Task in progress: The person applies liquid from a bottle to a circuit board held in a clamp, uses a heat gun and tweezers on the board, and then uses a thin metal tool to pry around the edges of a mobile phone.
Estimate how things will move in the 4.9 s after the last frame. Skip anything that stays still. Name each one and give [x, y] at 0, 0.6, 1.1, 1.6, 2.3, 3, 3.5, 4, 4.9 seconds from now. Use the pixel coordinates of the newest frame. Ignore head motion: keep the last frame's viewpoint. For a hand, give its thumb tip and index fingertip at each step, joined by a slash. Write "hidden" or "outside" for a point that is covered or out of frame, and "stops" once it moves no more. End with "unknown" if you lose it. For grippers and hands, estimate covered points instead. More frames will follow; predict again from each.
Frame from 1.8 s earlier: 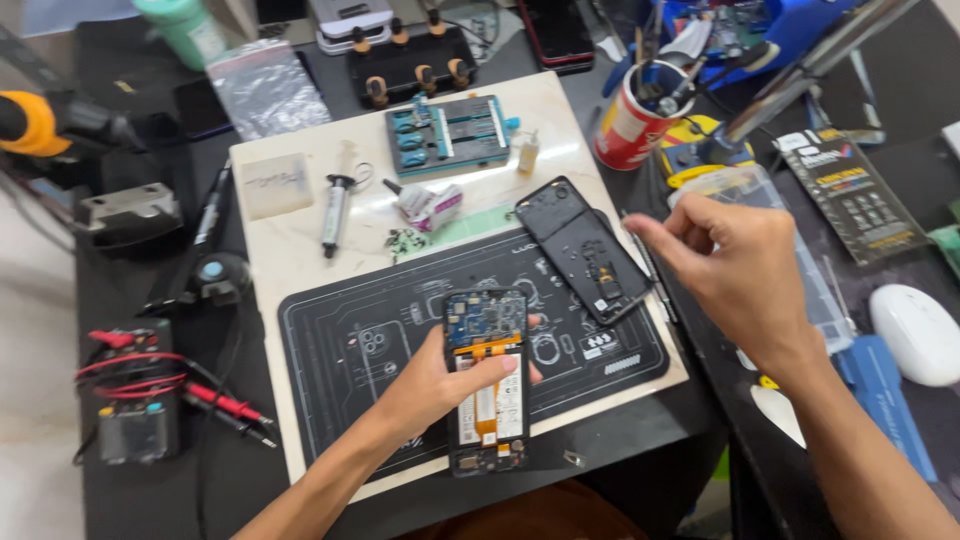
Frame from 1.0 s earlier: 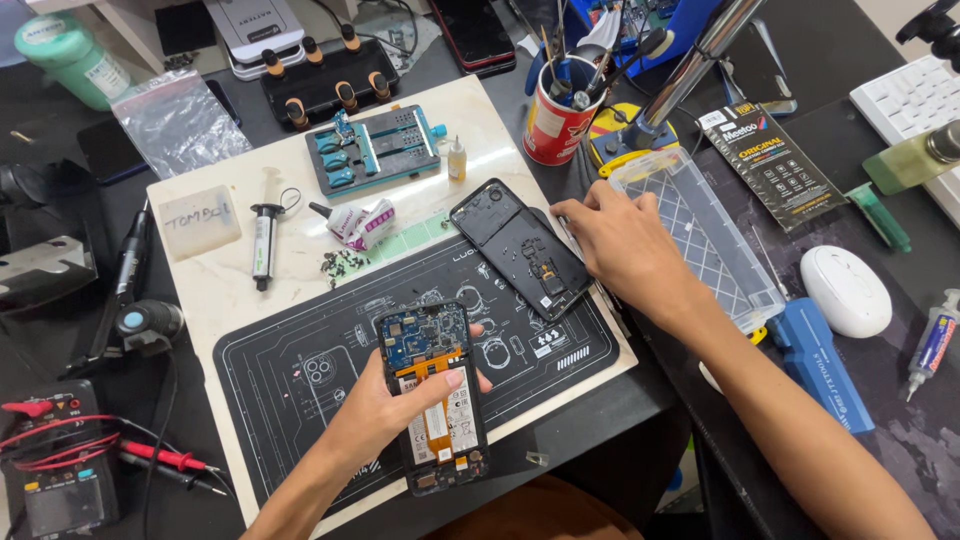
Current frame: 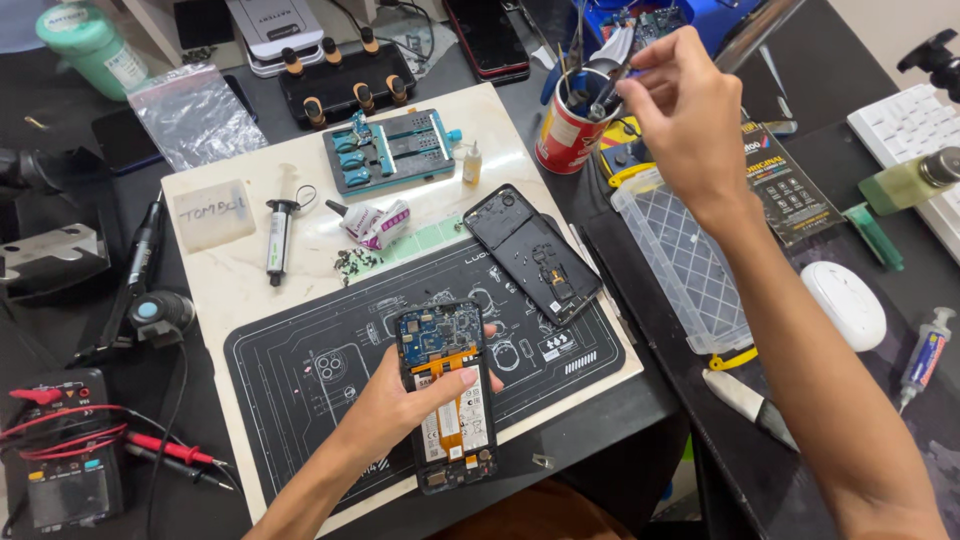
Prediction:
opened black smartphone: [447, 397] [442, 400] [443, 401] [445, 393] [502, 406] [507, 391] stops
blue phone circuit board: [439, 330] [436, 335] [435, 336] [438, 328] [505, 343] [497, 327] stops
silver-handled precision knife: [588, 255] [597, 285] [603, 304] [647, 361] [680, 358] [664, 281] [633, 268] [632, 328] [630, 309]
left hand: [472, 373]/[490, 331] [466, 378]/[485, 333] [466, 378]/[486, 332] [473, 372]/[489, 330] [531, 389]/[546, 353] [531, 364]/[545, 325] [523, 364]/[536, 325] [524, 366]/[536, 338] [525, 363]/[535, 346]
right hand: [626, 78]/[642, 69] [565, 243]/[571, 231] [595, 271]/[584, 253] [639, 334]/[621, 307] [682, 402]/[681, 333] [591, 301]/[605, 271] [602, 287]/[603, 266] [578, 333]/[589, 313] [572, 325]/[573, 306]

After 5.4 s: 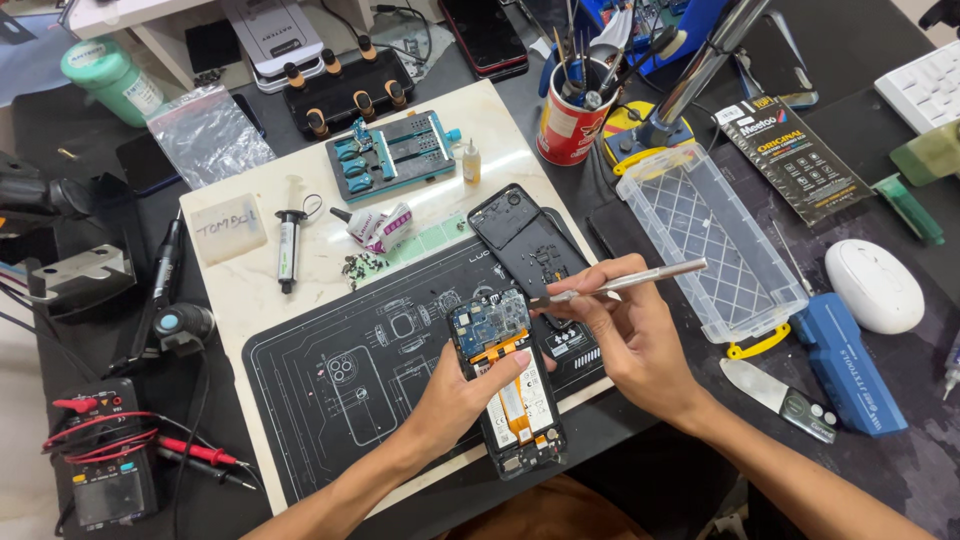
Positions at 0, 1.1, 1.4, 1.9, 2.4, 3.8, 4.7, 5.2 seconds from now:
opened black smartphone: [509, 384] [511, 405] [511, 406] [512, 410] [508, 408] [489, 364] [508, 363] [522, 362]
blue phone circuit board: [490, 321] [516, 349] [517, 352] [521, 357] [521, 354] [552, 274] stops
silver-handled precision knife: [622, 280] [543, 327] [533, 325] [546, 350] [541, 365] [603, 254] [589, 278] [597, 248]
left hand: [522, 354]/[533, 325] [538, 390]/[549, 368] [540, 397]/[550, 383] [540, 402]/[550, 390] [538, 390]/[553, 374] [486, 326]/[505, 288] [509, 358]/[509, 292] [518, 366]/[516, 293]
right hand: [580, 301]/[583, 286] [548, 350]/[540, 320] [550, 355]/[549, 328] [570, 361]/[554, 336] [565, 369]/[551, 331] [585, 280]/[579, 262] [596, 293]/[604, 285] [602, 270]/[606, 246]

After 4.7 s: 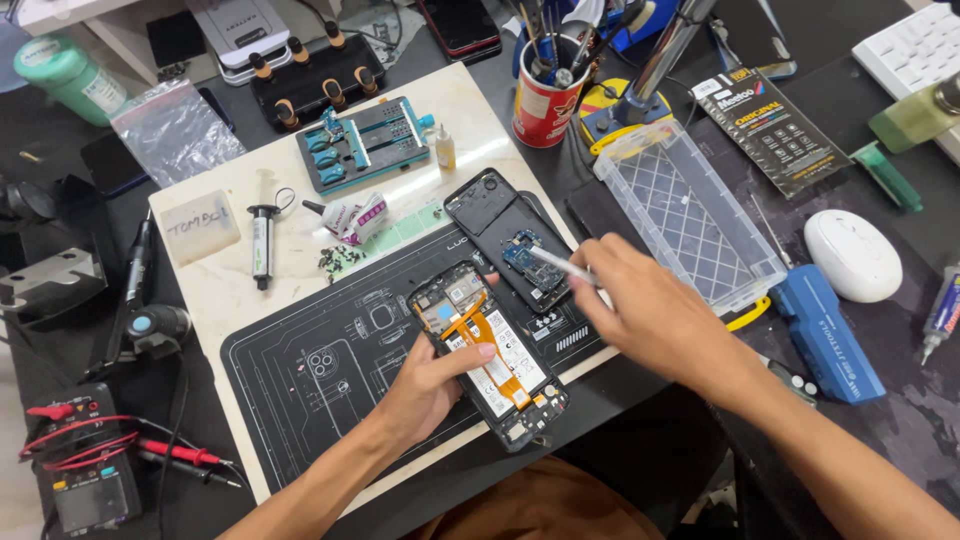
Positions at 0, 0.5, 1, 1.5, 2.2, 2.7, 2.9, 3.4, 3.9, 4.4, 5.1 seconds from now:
opened black smartphone: [489, 355] [503, 354] [496, 331] [505, 343] [508, 348] [505, 351] [505, 349] [501, 354] [503, 349] [503, 351] [426, 312]
silver-handled precision knife: [566, 267] [575, 235] [588, 264] [588, 264] [588, 264] [637, 337] [645, 339] [692, 36] [595, 41] hidden hidden
thin black stick tool: [583, 249] [583, 249] [583, 249] [583, 249] [583, 249] [648, 336] [654, 342] [704, 36] [605, 46] hidden hidden
flat metal pry blade with black handle: [792, 381] [792, 381] [792, 381] [792, 381] [792, 381] [792, 381] [792, 381] [792, 381] [792, 381] [746, 354] [641, 394]
left hand: [489, 350]/[488, 284] [498, 359]/[496, 285] [488, 346]/[496, 314] [491, 354]/[499, 317] [497, 362]/[502, 315] [496, 364]/[503, 318] [496, 365]/[504, 320] [493, 370]/[508, 339] [492, 363]/[509, 335] [502, 373]/[515, 346] [424, 332]/[426, 261]
right hand: [573, 282]/[581, 273] [580, 258]/[584, 234] [527, 364]/[523, 341] [596, 261]/[575, 228] [675, 430]/[661, 340] [707, 417]/[675, 354] [709, 401]/[694, 364] [702, 50]/[692, 33] [607, 11]/[614, 1] [713, 371]/[727, 341] [655, 414]/[628, 376]

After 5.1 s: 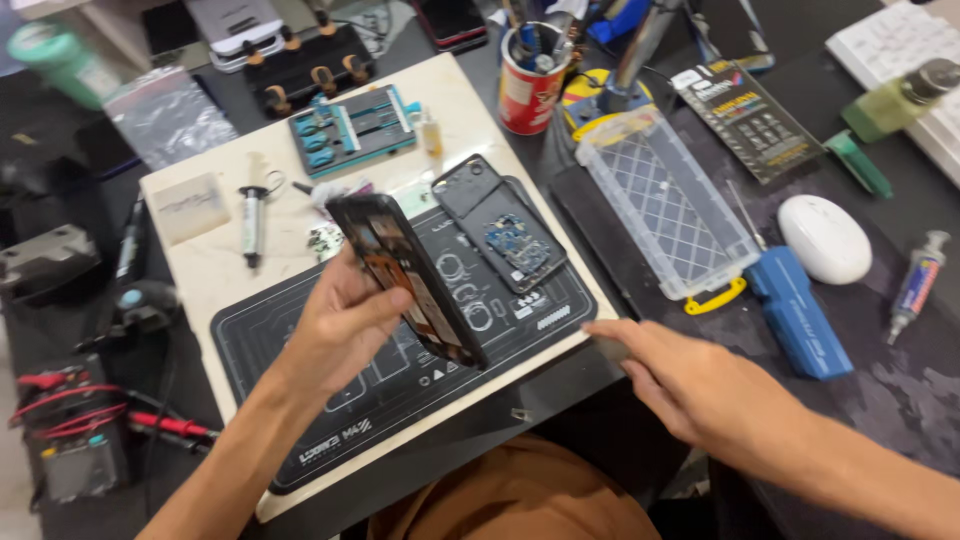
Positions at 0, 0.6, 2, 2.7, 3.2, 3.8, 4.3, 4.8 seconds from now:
opened black smartphone: [408, 280] [338, 299] [509, 318] [510, 327] stops
flat metal pry blade with black handle: [612, 345] [502, 319] [584, 302] [577, 312] stops
left hand: [405, 300]/[408, 231] [306, 285]/[366, 231] [510, 334]/[573, 284] [507, 341]/[580, 293] stops
right hand: [633, 380]/[607, 345] [499, 346]/[503, 350] [742, 227]/[752, 205] [794, 254]/[823, 208] [798, 253]/[813, 214] [803, 250]/[828, 217] [798, 255]/[818, 219] [798, 258]/[815, 218]

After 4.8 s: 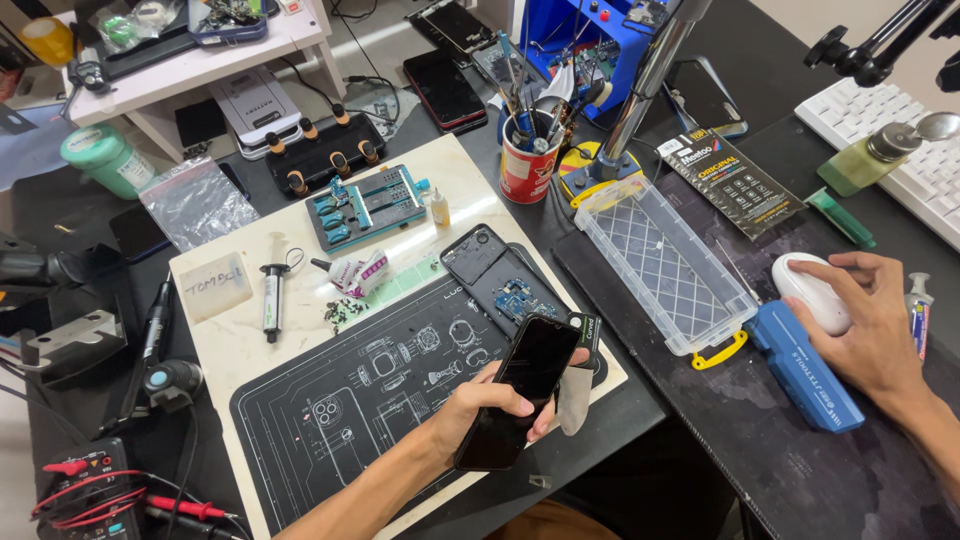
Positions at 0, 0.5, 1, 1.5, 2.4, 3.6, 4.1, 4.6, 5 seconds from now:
white computer mouse: [813, 293] [814, 292] [812, 292] [810, 289] [800, 282] [806, 275] stops
right hand: [790, 308]/[800, 270] [791, 308]/[798, 270] [790, 307]/[800, 271] [788, 307]/[800, 267] [789, 304]/[800, 266] [787, 304]/[801, 259] [790, 300]/[801, 258] [795, 296]/[801, 258] [802, 290]/[802, 255]

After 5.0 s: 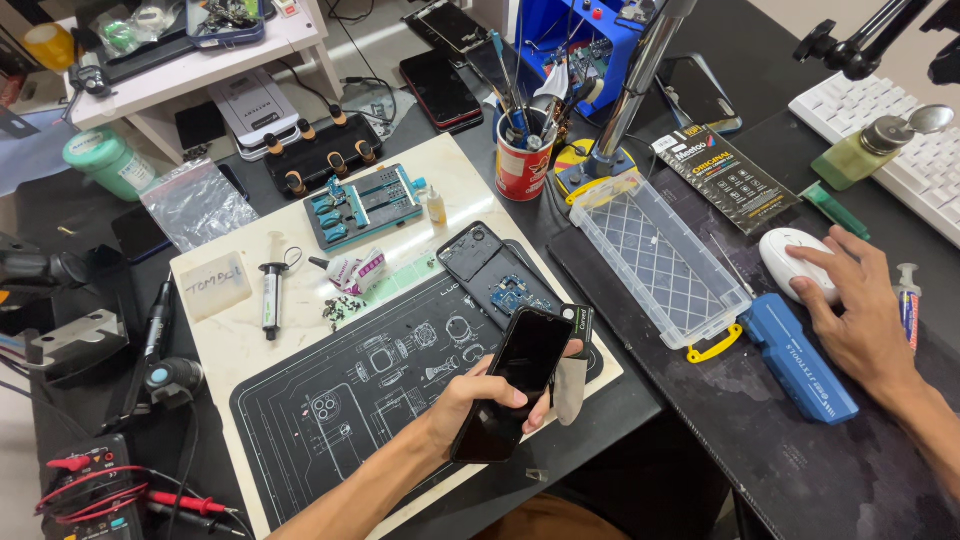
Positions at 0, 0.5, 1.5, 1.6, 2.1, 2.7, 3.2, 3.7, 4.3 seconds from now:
opened black smartphone: [511, 384] [493, 376] [340, 393] [330, 404] [303, 409] [305, 417] [316, 417] [315, 418] [311, 409]
flat metal pry blade with black handle: [570, 366] [561, 349] [504, 381] [492, 379] [460, 368] [460, 375] [449, 396] [460, 389] [455, 395]
white computer mouse: [801, 267] [777, 274] [777, 274] [777, 274] hidden hidden hidden hidden hidden
left hand: [510, 398]/[577, 348] [487, 408]/[561, 328] [369, 401]/[380, 327] [358, 407]/[366, 325] [310, 404]/[334, 351] [317, 410]/[337, 363] [333, 407]/[340, 371] [331, 405]/[342, 368] [312, 395]/[332, 363]
right hand: [797, 283]/[797, 249] [727, 289]/[734, 263] [444, 370]/[440, 351] [430, 372]/[425, 353] [385, 371]/[380, 350] [387, 375]/[381, 353] [376, 382]/[369, 366] [381, 383]/[374, 368] [381, 388]/[378, 376]

